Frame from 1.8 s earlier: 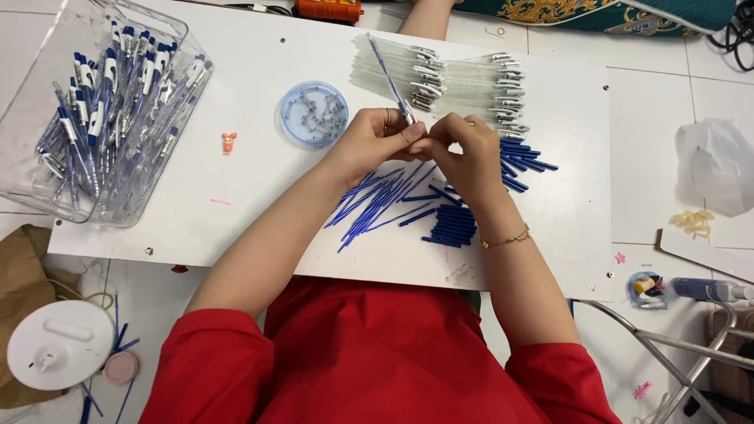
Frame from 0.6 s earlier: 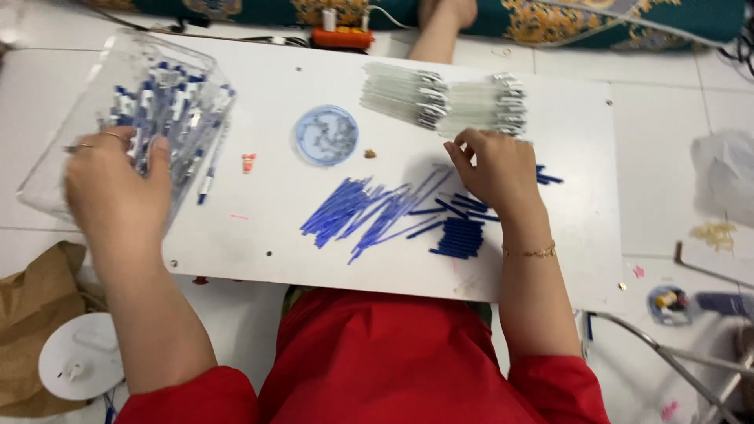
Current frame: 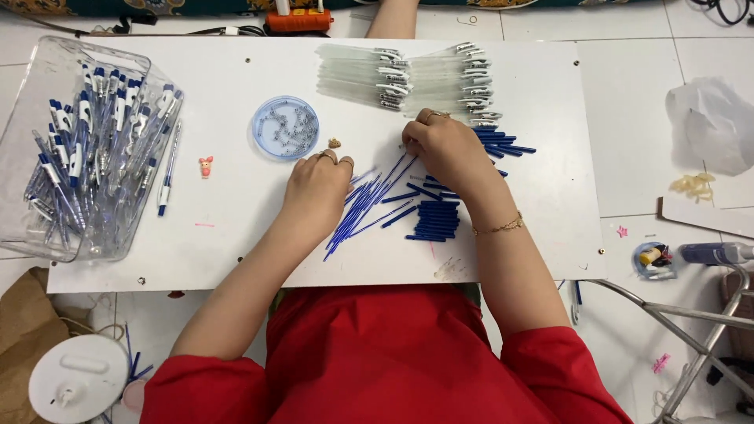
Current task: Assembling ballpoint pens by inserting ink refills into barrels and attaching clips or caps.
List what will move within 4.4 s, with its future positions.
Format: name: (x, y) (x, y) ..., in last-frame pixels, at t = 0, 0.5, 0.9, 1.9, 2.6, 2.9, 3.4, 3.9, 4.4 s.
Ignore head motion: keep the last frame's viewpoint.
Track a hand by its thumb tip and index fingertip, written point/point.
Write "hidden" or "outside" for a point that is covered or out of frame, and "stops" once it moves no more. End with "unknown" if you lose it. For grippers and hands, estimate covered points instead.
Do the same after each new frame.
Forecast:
thin blue ink refill: hidden hidden (366, 135) (367, 131) (346, 112) (329, 124) (334, 116) (345, 117) (345, 117)
blue pen plunger tube: hidden hidden hidden hidden hidden hidden (446, 157) (383, 144) (387, 141)
small metal spring: hidden hidden (398, 133) (388, 130) (343, 101) (324, 89) (308, 89) stops
left hand: (344, 185)/(343, 175) (350, 143)/(349, 150) (380, 131)/(377, 146) (376, 132)/(376, 144) (342, 120)/(363, 115) (328, 112)/(340, 105) (324, 105)/(329, 99) (337, 104)/(333, 104) (334, 102)/(328, 101)
right hand: (412, 148)/(410, 142) (411, 140)/(406, 136) (407, 108)/(401, 105) (398, 118)/(394, 115) (426, 109)/(431, 73) (463, 160)/(461, 150) (447, 168)/(442, 151) (388, 154)/(381, 143) (391, 150)/(385, 139)

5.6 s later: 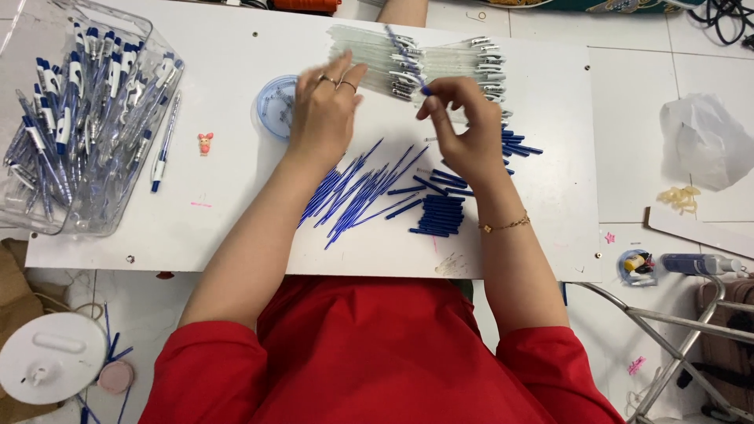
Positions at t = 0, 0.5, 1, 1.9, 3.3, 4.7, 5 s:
clear pen barrel with white clip: hidden hidden (354, 63) (327, 76) (348, 135) stops
thin blue ink refill: (404, 57) (408, 53) (415, 75) (411, 119) (383, 140) (379, 152) (377, 152)
blue pen plunger tube: (426, 91) (433, 89) (446, 89) (445, 112) (411, 131) (406, 136) (405, 136)
small metal spring: hidden (391, 28) (393, 63) (388, 122) hidden hidden hidden
left hand: (360, 98)/(364, 60) (363, 99)/(363, 86) (319, 57)/(322, 54) (292, 87)/(303, 78) (341, 164)/(331, 142) (340, 171)/(334, 140) (338, 180)/(334, 139)
right hand: (422, 101)/(424, 95) (429, 97)/(431, 92) (447, 95)/(441, 86) (450, 116)/(443, 107) (419, 130)/(408, 123) (415, 134)/(404, 128) (413, 134)/(403, 127)

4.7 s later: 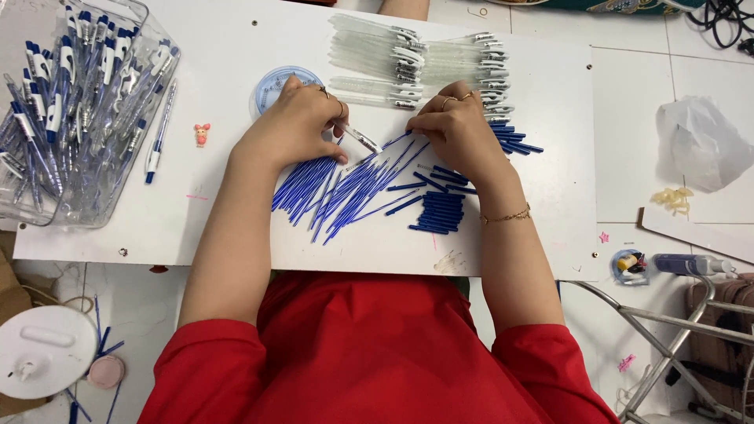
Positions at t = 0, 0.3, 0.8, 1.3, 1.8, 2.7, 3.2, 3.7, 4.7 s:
clear pen barrel with white clip: (350, 132) (348, 131) (353, 132) (358, 100) (330, 67) (359, 85) (393, 110) (393, 107) (397, 105)
thin blue ink refill: (383, 147) (381, 147) (380, 149) (383, 137) (418, 86) (405, 94) hidden hidden hidden
blue pen plunger tube: (410, 132) (409, 132) (405, 137) (413, 127) (452, 91) (437, 97) hidden hidden hidden
small metal spring: hidden hidden hidden (361, 145) (393, 81) hidden hidden hidden hidden
left hand: (342, 167)/(337, 134) (340, 175)/(337, 133) (347, 166)/(335, 137) (362, 115)/(346, 93) (319, 62)/(316, 68) (347, 78)/(347, 77) (387, 111)/(386, 105) (389, 107)/(388, 102) (397, 104)/(388, 100)
right hand: (419, 130)/(408, 123) (417, 130)/(407, 123) (412, 131)/(403, 131) (423, 130)/(413, 120) (456, 94)/(450, 84) (441, 99)/(436, 91) (428, 107)/(424, 104) (433, 107)/(419, 98) (434, 93)/(429, 108)

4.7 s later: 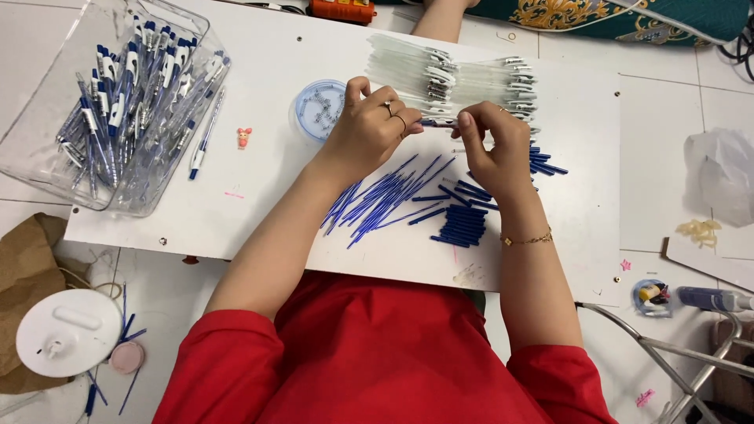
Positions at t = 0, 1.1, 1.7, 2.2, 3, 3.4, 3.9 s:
clear pen barrel with white clip: (424, 121) hidden hidden hidden (261, 129) (293, 188) (215, 123)
left hand: (424, 120)/(415, 116) (243, 46)/(241, 37) (156, 44)/(151, 36) (158, 79)/(144, 84) (261, 187)/(248, 176) (284, 247)/(270, 226) (217, 144)/(209, 149)
right hand: (460, 112)/(455, 126) (477, 120)/(476, 114) (471, 131)/(471, 123) (467, 135)/(468, 125) (464, 133)/(466, 123) stops

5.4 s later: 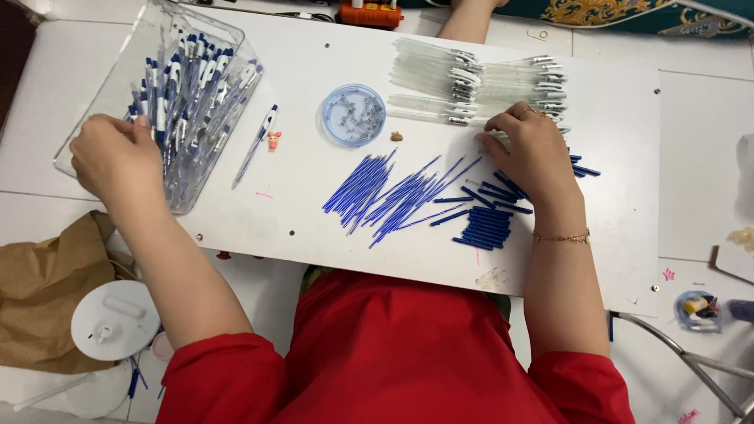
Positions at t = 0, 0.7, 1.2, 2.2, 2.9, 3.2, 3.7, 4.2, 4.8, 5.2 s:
thin blue ink refill: hidden hidden (364, 148) (456, 116) (450, 121) (463, 130) (468, 128) (465, 128) (425, 108) (430, 106)
clear pen barrel with white clip: hidden hidden hidden hidden hidden hidden (542, 115) (508, 115) (387, 66) (382, 67)
small metal spring: hidden (470, 183) (470, 178) (478, 116) (464, 122) hidden hidden hidden hidden hidden
left hand: (137, 127)/(134, 140) (361, 175)/(357, 170) (358, 154)/(352, 159) (447, 111)/(447, 118) (452, 126)/(453, 132) (457, 137)/(464, 130) (460, 136)/(467, 131) (470, 134)/(477, 131) (416, 91)/(414, 83) (417, 89)/(410, 82)
right hand: (484, 137)/(489, 130) (480, 133)/(484, 130) (472, 187)/(474, 172) (487, 115)/(484, 114) (471, 128)/(466, 119) (549, 93)/(534, 103) (617, 82)/(591, 89) (540, 86)/(498, 96) (511, 174)/(509, 177) (483, 146)/(481, 141)

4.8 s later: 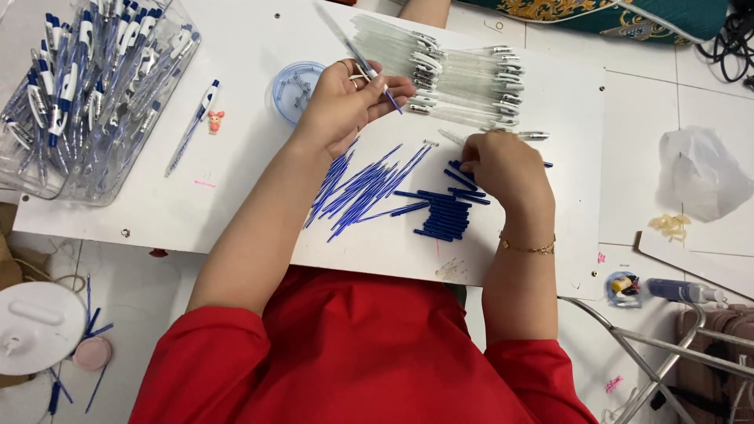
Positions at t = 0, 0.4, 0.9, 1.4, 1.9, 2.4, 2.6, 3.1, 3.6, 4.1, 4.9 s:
clear pen barrel with white clip: (351, 49) (347, 49) (352, 53) (356, 48) (382, 52) (407, 84) (404, 92) (39, 6) (49, 85) (49, 91) (49, 91)
blue pen plunger tube: hidden (438, 131) (421, 112) (421, 114) (422, 110) (447, 122) hidden hidden hidden hidden hidden
blue pen plunger tube: hidden hidden (546, 249) (546, 249) (546, 249) (546, 249) (546, 249) (543, 248) (541, 248) (512, 167) (458, 105)
left hand: (380, 78)/(378, 69) (381, 76)/(374, 67) (388, 83)/(381, 71) (391, 84)/(388, 69) (414, 94)/(409, 77) (447, 121)/(444, 105) (444, 124)/(443, 110) (106, 14)/(78, 2) (43, 90)/(28, 110) (267, 97)/(260, 86) (400, 160)/(394, 155)
right hand: (472, 167)/(470, 169) (447, 138)/(446, 133) (432, 119)/(429, 113) (431, 120)/(430, 115) (433, 117)/(445, 103) (469, 92)/(468, 79) (504, 104)/(474, 62) (484, 123)/(485, 112) (537, 260)/(528, 235) (517, 175)/(508, 167) (438, 129)/(439, 130)

